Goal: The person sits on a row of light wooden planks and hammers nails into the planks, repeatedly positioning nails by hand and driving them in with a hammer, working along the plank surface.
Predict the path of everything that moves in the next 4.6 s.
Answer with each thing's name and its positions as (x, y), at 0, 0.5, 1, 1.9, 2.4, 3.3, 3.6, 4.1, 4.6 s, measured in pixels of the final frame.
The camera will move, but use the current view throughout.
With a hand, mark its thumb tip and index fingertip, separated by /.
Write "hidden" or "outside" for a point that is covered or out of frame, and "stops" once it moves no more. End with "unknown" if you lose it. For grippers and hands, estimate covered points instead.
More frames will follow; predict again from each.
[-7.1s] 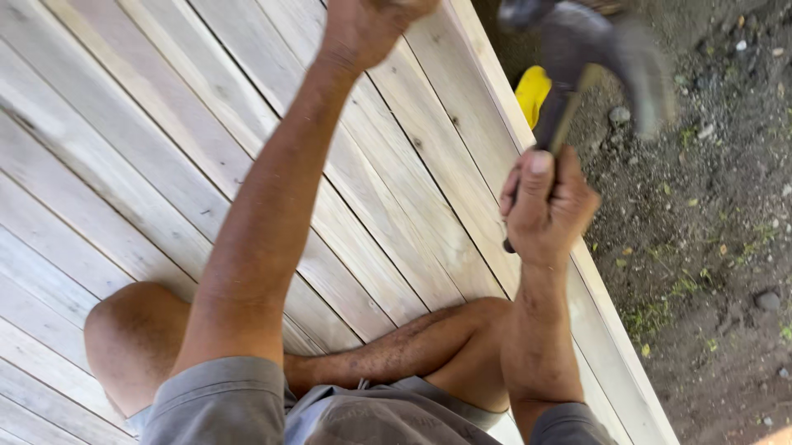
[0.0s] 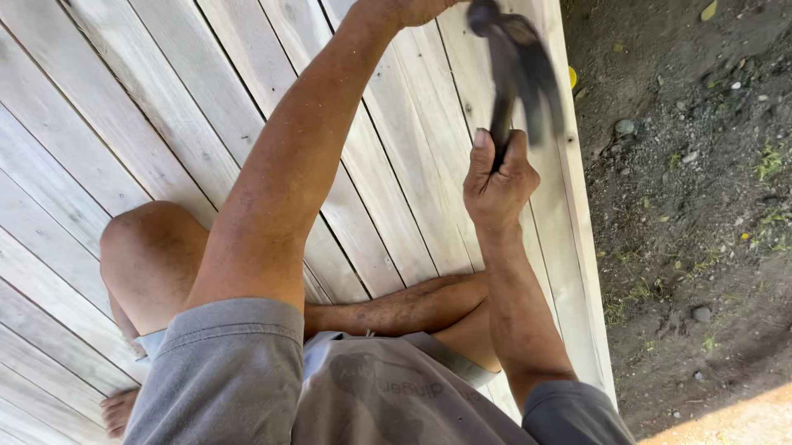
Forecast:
black claw hammer: (505, 89) (480, 137) (489, 136) (490, 137) (586, 195) (560, 196) (522, 192) (526, 179) (517, 169)
rusty metal punch: hidden hidden hidden (465, 89) (473, 107) (444, 111) (453, 106) (442, 111) (439, 130)
right hand: (472, 133)/(480, 150) (469, 162)/(483, 179) (476, 159)/(490, 179) (479, 155)/(491, 177) (564, 230)/(538, 242) (533, 244)/(540, 256) (523, 234)/(540, 251) (525, 223)/(538, 243) (522, 214)/(537, 230)

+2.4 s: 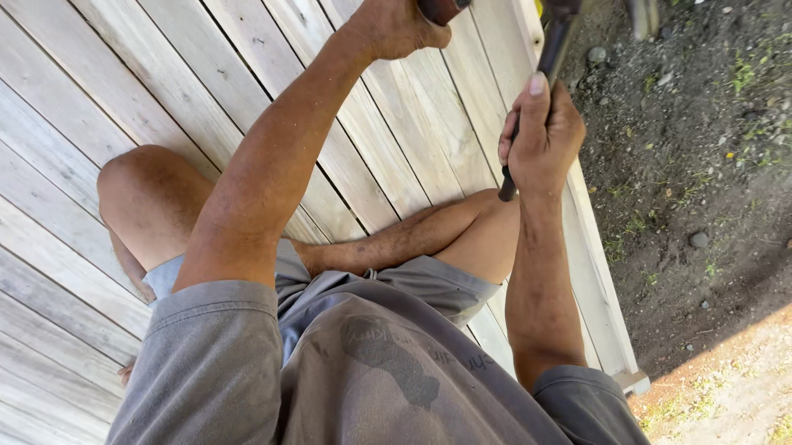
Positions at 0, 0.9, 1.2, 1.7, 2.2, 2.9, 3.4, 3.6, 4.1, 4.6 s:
black claw hammer: (554, 47) (529, 50) (493, 53) (496, 48) (487, 42) outside outside outside outside outside
rusty metal punch: (439, 9) (413, 21) (421, 14) (411, 20) (410, 38) (418, 45) stops
left hand: (446, 39)/(441, 11) (426, 47)/outside (434, 43)/(431, 3) (426, 47)/(419, 11) (424, 59)/(411, 36) (429, 56)/(415, 30) (433, 60)/(416, 30) stops
right hand: (538, 86)/(517, 116) (509, 102)/(520, 125) (499, 94)/(519, 119) (501, 92)/(518, 119) (496, 81)/(515, 106) outside/(440, 5) outside outside outside/(433, 3) outside/(433, 20)

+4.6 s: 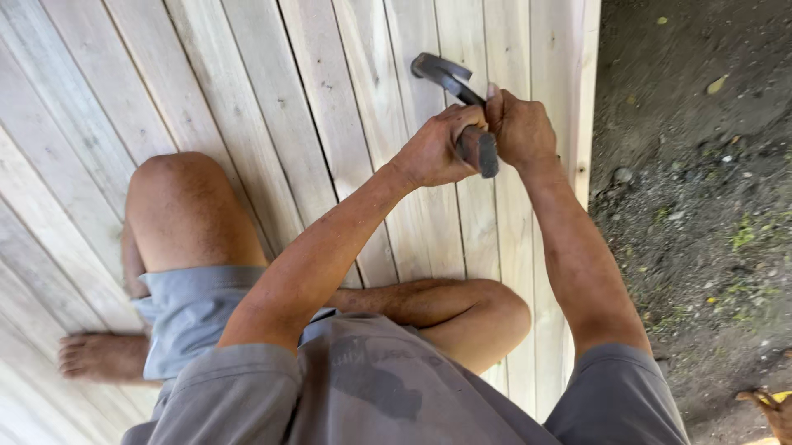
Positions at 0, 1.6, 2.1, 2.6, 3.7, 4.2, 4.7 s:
black claw hammer: (458, 85) (504, 139) (527, 81) (502, 113) (400, 116) (414, 136) (416, 169)
rusty metal punch: (478, 150) hidden hidden hidden (431, 23) (397, 44) (378, 46)
left hand: (486, 164)/(478, 136) (441, 41)/(426, 43) (440, 40)/(427, 43) unknown
right hand: (486, 92)/(492, 119) (495, 189)/(472, 208) (512, 115)/(494, 134) (481, 173)/(474, 170) (403, 148)/(421, 165) (410, 163)/(428, 180) (407, 184)/(414, 212)

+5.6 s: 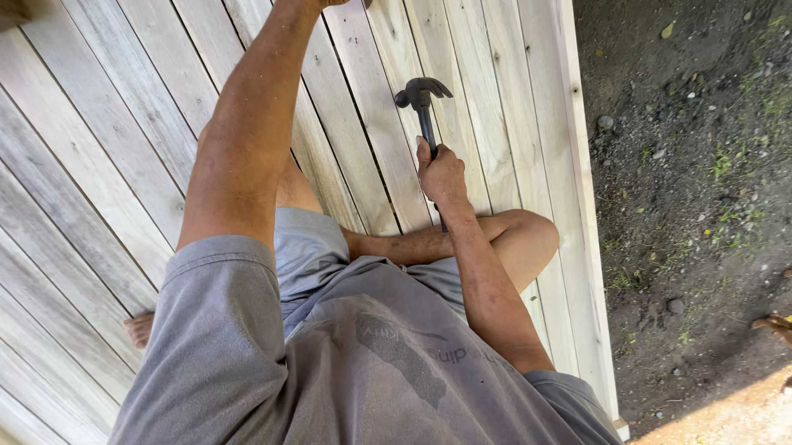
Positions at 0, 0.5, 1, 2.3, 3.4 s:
black claw hammer: (426, 122) (441, 81) outside (390, 74) (403, 101)
rusty metal punch: (368, 4) hidden hidden outside outside
left hand: (407, 6)/(394, 21) outside/(395, 11) outside (404, 4)/(399, 1) (394, 1)/(382, 8)
right hand: (419, 140)/(430, 166) (444, 103)/(448, 142) (454, 15)/(465, 47) (390, 94)/(411, 110) (400, 122)/(421, 136)

